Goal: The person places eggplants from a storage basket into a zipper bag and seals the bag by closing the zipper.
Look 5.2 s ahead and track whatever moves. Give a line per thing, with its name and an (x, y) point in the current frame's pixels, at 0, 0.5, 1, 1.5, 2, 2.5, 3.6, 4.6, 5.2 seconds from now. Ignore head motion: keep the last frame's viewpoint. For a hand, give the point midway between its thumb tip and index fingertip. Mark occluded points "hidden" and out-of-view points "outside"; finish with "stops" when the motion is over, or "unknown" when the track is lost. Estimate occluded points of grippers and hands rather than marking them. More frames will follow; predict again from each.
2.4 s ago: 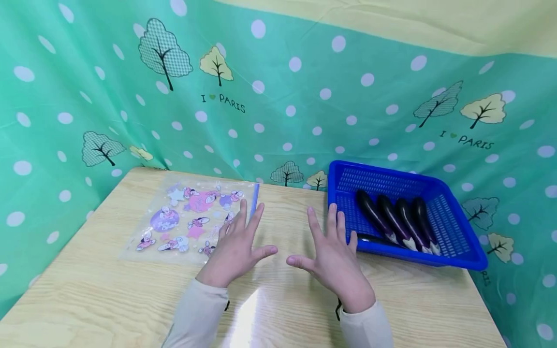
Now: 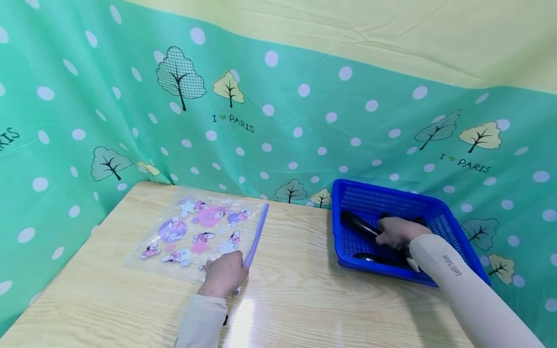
purple eggplant: (366, 228) (362, 209) (355, 206) (363, 201) (316, 228) (268, 252) (248, 223) (227, 215) (225, 211)
right hand: (379, 243) (367, 209) (357, 205) (366, 200) (320, 230) (271, 253) (254, 228) (250, 222) (259, 222)

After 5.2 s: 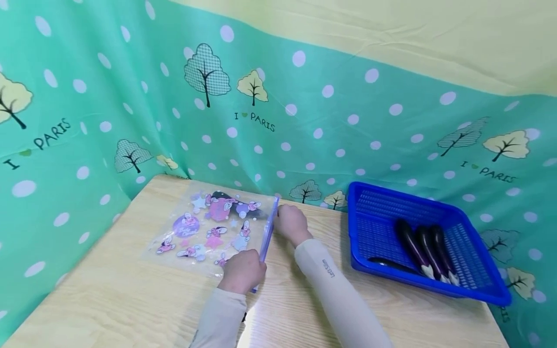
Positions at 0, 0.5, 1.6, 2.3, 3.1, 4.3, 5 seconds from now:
purple eggplant: (413, 246) (413, 246) hidden (382, 218) (376, 212) (334, 230) (275, 244)
right hand: (274, 220) (324, 214) unknown

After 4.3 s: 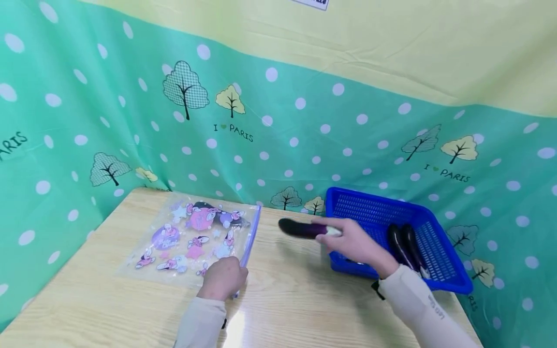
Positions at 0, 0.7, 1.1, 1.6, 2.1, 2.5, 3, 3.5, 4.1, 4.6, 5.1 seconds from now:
purple eggplant: (308, 230) (256, 248) (242, 233) (230, 220) (221, 219) (218, 219) (212, 219) stops
right hand: (312, 231) (262, 250) (250, 239) (247, 229) (246, 223) (246, 223) (247, 227) (260, 237) (338, 224) (368, 254) unknown

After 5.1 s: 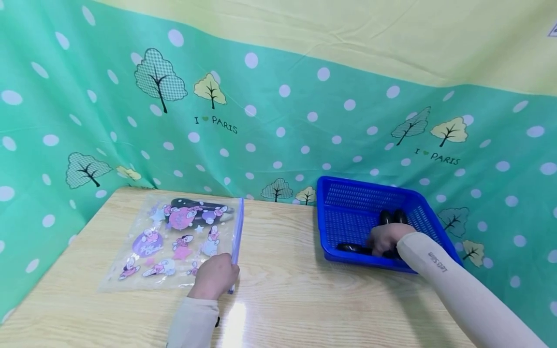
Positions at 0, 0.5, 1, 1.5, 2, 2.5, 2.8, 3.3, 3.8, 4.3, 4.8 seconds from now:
purple eggplant: (361, 242) (360, 233) (347, 209) (341, 202) (342, 201) (348, 189) (346, 186) (307, 219) (284, 235) (262, 235) (242, 238)
left hand: (227, 270) (225, 268) (219, 263) (215, 260) stops

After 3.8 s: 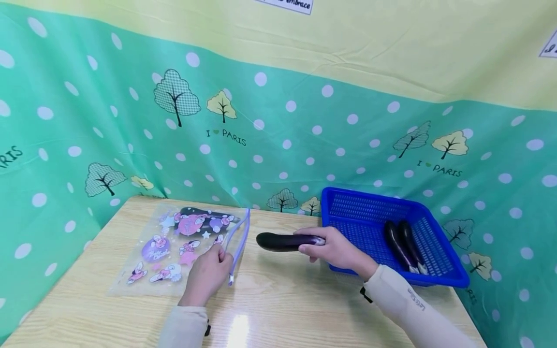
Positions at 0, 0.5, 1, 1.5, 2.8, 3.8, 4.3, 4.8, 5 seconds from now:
purple eggplant: (290, 242) (269, 242) (249, 244) (235, 245) (213, 241) stops
right hand: (294, 243) (272, 244) (252, 246) (235, 246) (230, 253) (285, 228) (363, 221) (399, 251) (396, 257)

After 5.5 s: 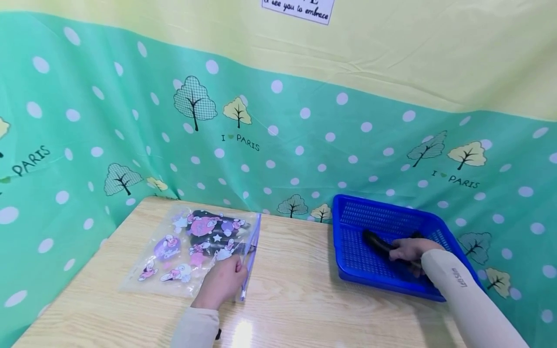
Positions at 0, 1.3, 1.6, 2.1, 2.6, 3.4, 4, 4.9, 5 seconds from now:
purple eggplant: hidden (357, 224) (353, 224) (355, 219) (360, 210) (326, 237) (280, 265) (247, 259) (242, 257)

